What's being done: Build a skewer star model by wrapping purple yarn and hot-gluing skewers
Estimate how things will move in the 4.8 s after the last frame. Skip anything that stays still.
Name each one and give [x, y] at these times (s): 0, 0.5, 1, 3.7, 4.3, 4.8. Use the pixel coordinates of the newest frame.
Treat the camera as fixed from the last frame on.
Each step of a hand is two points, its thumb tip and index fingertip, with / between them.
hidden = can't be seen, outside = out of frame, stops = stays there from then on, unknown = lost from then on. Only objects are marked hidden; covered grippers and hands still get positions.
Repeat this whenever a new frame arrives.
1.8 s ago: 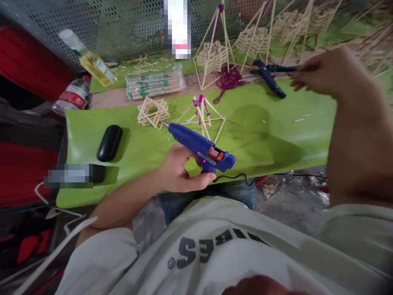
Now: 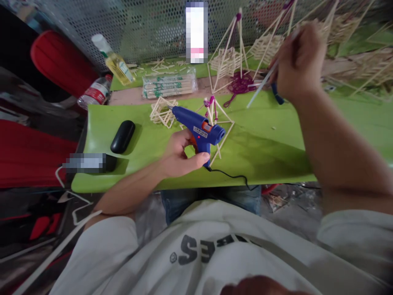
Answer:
blue hot glue gun: [199, 129] [200, 130] [203, 131] [203, 133] [207, 133] [206, 132]
translucent glue stick: [279, 59] [315, 76] [300, 138] [293, 140] [287, 150] [292, 139]
left hand: [210, 159]/[206, 149] [213, 163]/[206, 151] [218, 164]/[210, 151] [216, 154]/[207, 156] [223, 161]/[212, 157] [225, 162]/[212, 157]
right hand: [282, 44]/[273, 56] [346, 76]/[303, 87] [277, 136]/[272, 134] [246, 145]/[252, 132] [240, 141]/[240, 128] unknown

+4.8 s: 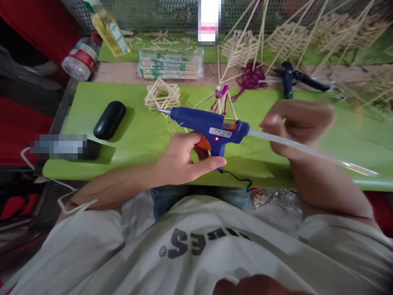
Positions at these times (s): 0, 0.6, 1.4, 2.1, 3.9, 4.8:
blue hot glue gun: [210, 128] [293, 138] [289, 110] [284, 114] [284, 114] [288, 111]
translucent glue stick: [312, 151] [374, 162] hidden hidden hidden hidden
skewer pyramid frame with purple yarn: [221, 105] [221, 105] [217, 118] stops
left hand: [228, 165]/[213, 157] [225, 165]/[215, 163] [206, 109]/[201, 123] [203, 111]/[199, 120] [202, 108]/[199, 120] [200, 110]/[200, 119]

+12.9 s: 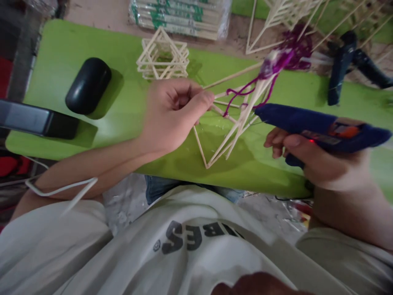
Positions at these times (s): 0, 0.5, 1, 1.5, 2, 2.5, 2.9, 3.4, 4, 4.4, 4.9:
blue hot glue gun: [316, 131] [310, 129] [303, 127] [296, 125] [307, 124] [293, 130] [299, 129] [291, 129] [307, 126] [331, 127] [309, 128]
translucent glue stick: [391, 136] [381, 136] [372, 135] [363, 135] [385, 141] [360, 141] [363, 141] [355, 140] outside outside outside
skewer pyramid frame with purple yarn: [236, 111] [236, 114] [229, 114] stops
left hand: [225, 89]/[207, 113] [215, 93]/[206, 111] [220, 98]/[206, 109] [219, 97]/[206, 108] [218, 94]/[206, 107] [214, 96]/[203, 108] [218, 96]/[203, 108] [219, 95]/[204, 107] [219, 94]/[205, 106] [219, 92]/[203, 103] [211, 88]/[205, 103]

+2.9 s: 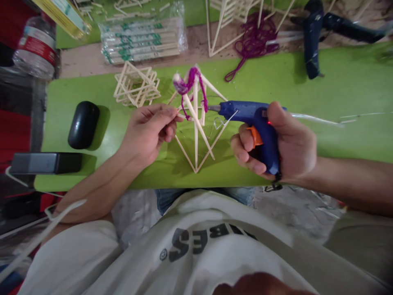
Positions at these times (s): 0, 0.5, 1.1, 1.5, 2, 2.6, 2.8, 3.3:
blue hot glue gun: [257, 120] [251, 121] [261, 116] [282, 112] [269, 116] [269, 120] [275, 118] [280, 115]
translucent glue stick: [314, 119] [308, 120] [346, 121] [370, 133] [360, 137] [360, 139] [361, 137] [362, 131]
left hand: [182, 107]/[173, 121] [184, 106]/[174, 120] [182, 105]/[174, 118] [180, 104]/[171, 116] [174, 102]/[173, 116] [169, 99]/[171, 116] [169, 103]/[161, 112] [173, 107]/[168, 108]
right hand: [269, 94]/[251, 149] [263, 96]/[246, 148] [284, 89]/[252, 146] [290, 111]/[248, 140] [261, 125]/[241, 137] [262, 130]/[243, 140] [264, 128]/[244, 140] [268, 124]/[249, 140]

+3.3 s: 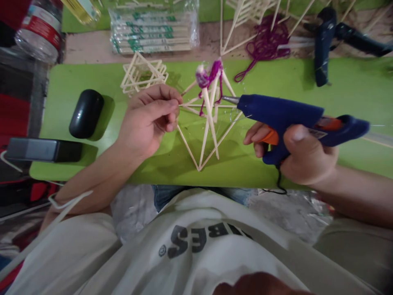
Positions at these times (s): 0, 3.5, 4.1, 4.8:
blue hot glue gun: [295, 117] hidden hidden [325, 118]
translucent glue stick: [381, 138] hidden [385, 121] [385, 121]
stacked skewer star: [144, 75] [148, 80] [129, 106] [170, 124]
left hand: [184, 102]/[178, 103] [151, 71]/[133, 72] [137, 93]/[126, 86] [170, 108]/[165, 108]

